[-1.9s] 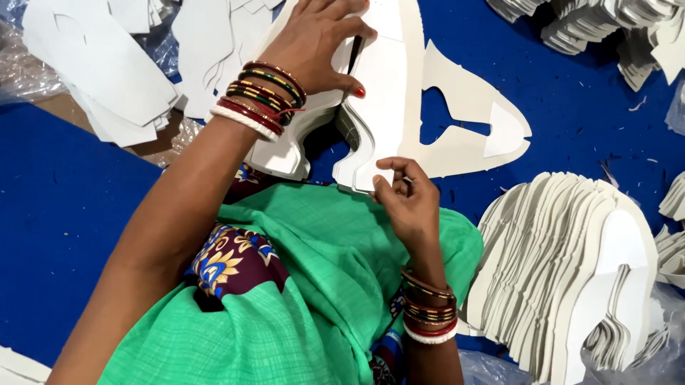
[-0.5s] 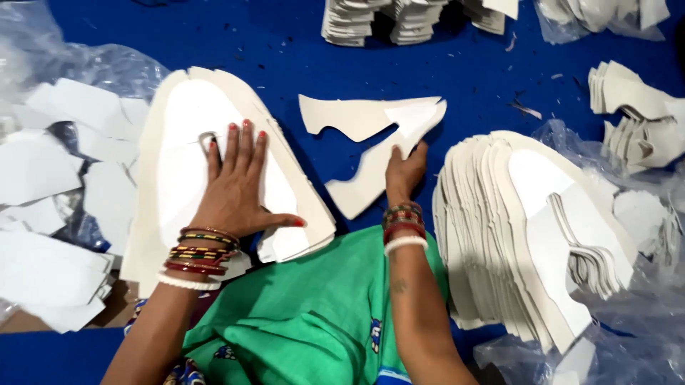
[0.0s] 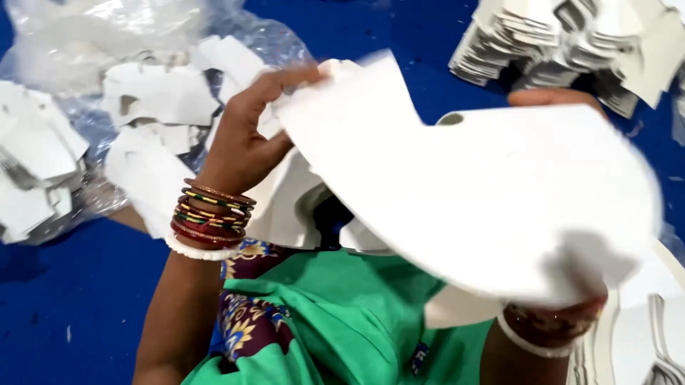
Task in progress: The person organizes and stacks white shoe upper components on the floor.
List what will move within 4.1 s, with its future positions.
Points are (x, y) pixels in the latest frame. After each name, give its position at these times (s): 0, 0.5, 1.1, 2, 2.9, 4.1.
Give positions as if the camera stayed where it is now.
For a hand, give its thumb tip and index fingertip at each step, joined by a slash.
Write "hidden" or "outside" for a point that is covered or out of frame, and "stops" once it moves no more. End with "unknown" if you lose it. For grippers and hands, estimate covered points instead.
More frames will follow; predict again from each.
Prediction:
cream shoe upper with white toe patch: (482, 192) (336, 159) (327, 156) stops
white curved side panel: (152, 180) (152, 180) (152, 180) (135, 191) (135, 183) (213, 108)
left hand: (310, 133)/(294, 73) (285, 183)/(260, 172) (138, 177)/(89, 170) (71, 170)/(61, 166) (106, 173)/(146, 160) (114, 161)/(60, 155)
right hand: (491, 132)/(501, 107) (372, 139)/(393, 111) (313, 139)/(320, 101) (319, 127)/(323, 97) (156, 193)/(153, 193) (246, 125)/(237, 104)

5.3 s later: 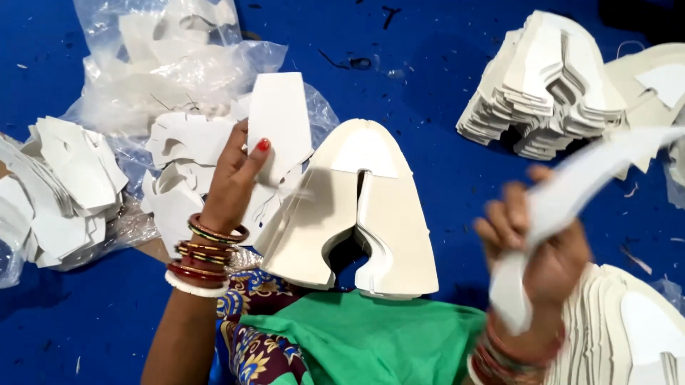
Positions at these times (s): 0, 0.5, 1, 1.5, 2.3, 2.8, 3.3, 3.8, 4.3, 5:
white curved side panel: (562, 198) (400, 165) (396, 159) (391, 161) (351, 162) (360, 156) (356, 160) (356, 163) (376, 155) (482, 166)
white curved side panel: (276, 139) (324, 202) (334, 214) (333, 213) (328, 223) (329, 216) (327, 216) (329, 217) (335, 206) (335, 206)
left hand: (272, 148)/(271, 124) (313, 187)/(312, 173) (324, 218)/(318, 198) (323, 217)/(314, 196) (323, 219)/(311, 198) (297, 267)/(302, 256) (296, 270)/(294, 261) (303, 271)/(299, 262) (353, 249)/(345, 200) (341, 225)/(322, 144)
right hand: (557, 205)/(537, 177) (401, 166)/(397, 158) (395, 167)/(391, 156) (392, 166)/(387, 156) (329, 207)/(359, 181) (327, 197)/(369, 171) (330, 200)/(367, 169) (331, 200)/(371, 162) (360, 176)/(384, 157) (478, 182)/(485, 168)

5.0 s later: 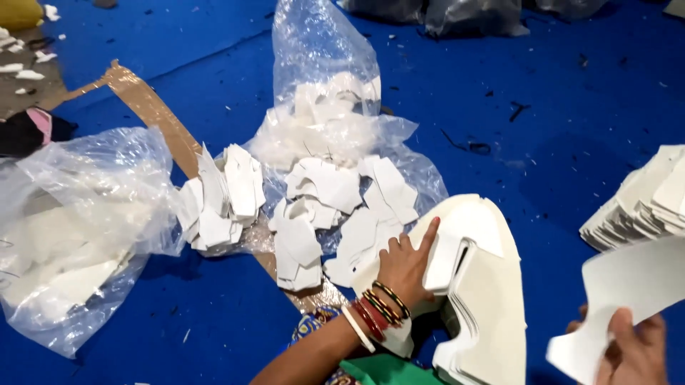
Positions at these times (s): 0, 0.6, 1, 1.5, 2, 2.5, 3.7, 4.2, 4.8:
white curved side panel: (626, 294) (555, 291) (521, 302) (531, 311) (519, 336) (502, 314) (493, 323) (492, 316) (490, 316)
left hand: (432, 302)/(434, 218) (421, 303)/(433, 225) (453, 309)/(448, 222) (489, 282)/(495, 245) (464, 267)/(486, 246) (464, 271)/(486, 252) (482, 310)/(492, 257) (479, 308)/(486, 254) (478, 308)/(484, 254)
right hand: (618, 311)/(631, 298) (567, 320)/(570, 309) (527, 326)/(531, 317) (523, 331)/(529, 319) (534, 343)/(539, 329) (515, 329)/(526, 318) (501, 324)/(520, 310) (489, 374)/(487, 355) (479, 370)/(489, 357)

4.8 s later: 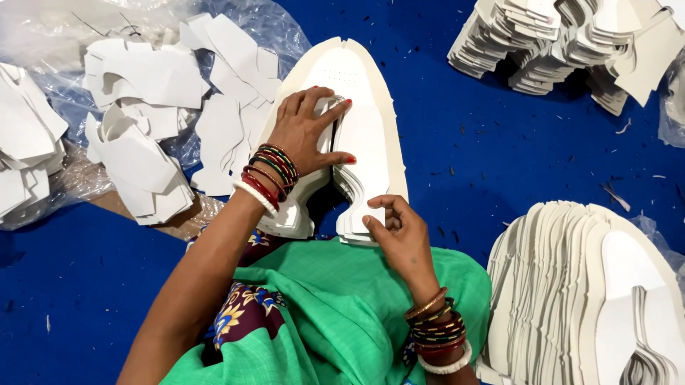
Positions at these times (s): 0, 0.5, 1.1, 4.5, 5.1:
left hand: (353, 163)/(347, 102) (353, 159)/(350, 95) (354, 159)/(347, 92) outside (93, 162)/(85, 138)
right hand: (364, 220)/(370, 205) (358, 211)/(369, 195) (356, 228)/(370, 193) (336, 126)/(332, 116) (146, 140)/(157, 132)

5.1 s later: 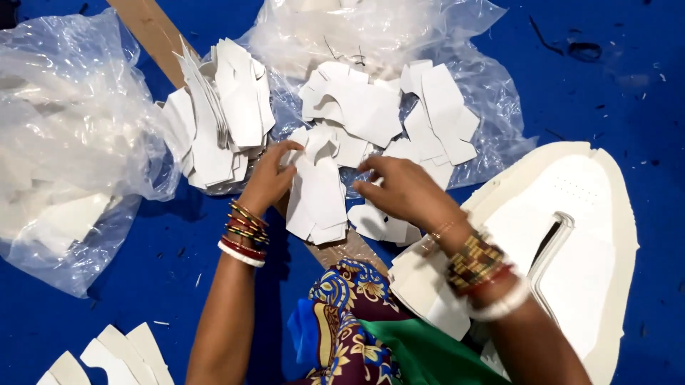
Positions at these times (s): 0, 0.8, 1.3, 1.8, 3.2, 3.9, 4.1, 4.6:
white curved side panel: (317, 187) (330, 183) (359, 164) (343, 217) (404, 174) (403, 142) (385, 128) (383, 126)
left hand: (296, 169)/(299, 148) (313, 168)/(315, 149) (323, 179)/(332, 168) (336, 198)/(340, 187) (403, 152)/(400, 147) (395, 158)/(390, 134) (381, 136)/(368, 101) (395, 169)/(382, 131)
right hand: (356, 186)/(363, 175) (341, 150)/(344, 160) (367, 150)/(370, 137) (365, 187)/(373, 174) (378, 294)/(388, 260) (444, 368)/(441, 349) (465, 369)/(463, 351) (459, 354)/(459, 342)

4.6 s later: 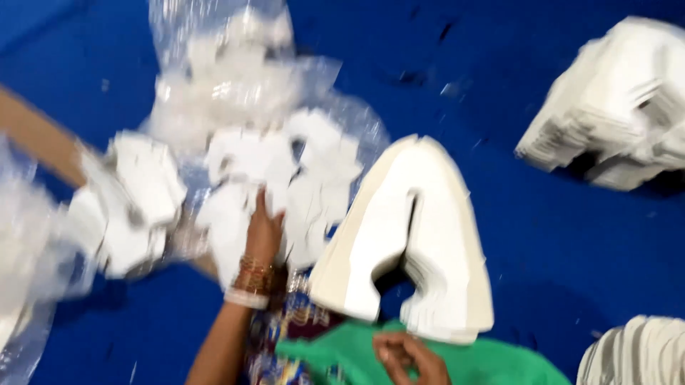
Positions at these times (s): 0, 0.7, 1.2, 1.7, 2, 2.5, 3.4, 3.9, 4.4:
cream shoe upper with white toe patch: hidden (589, 226) (587, 232) (586, 229) (586, 248) (473, 227) (394, 235) (406, 225) (406, 225)
left hand: (284, 213)/(262, 186) (269, 180)/(256, 167) (255, 198)/(246, 188) (272, 197)/(269, 181) (288, 190)/(287, 172) (344, 176)/(362, 137) (347, 251)/(352, 229) unknown
right hand: (383, 350)/(381, 339) (646, 294)/(633, 275) (564, 256)/(568, 273) (570, 262)/(585, 277) (591, 254)/(609, 268) (587, 220)/(622, 159) (370, 198)/(373, 165) (363, 205)/(371, 174) (365, 200)/(371, 171)

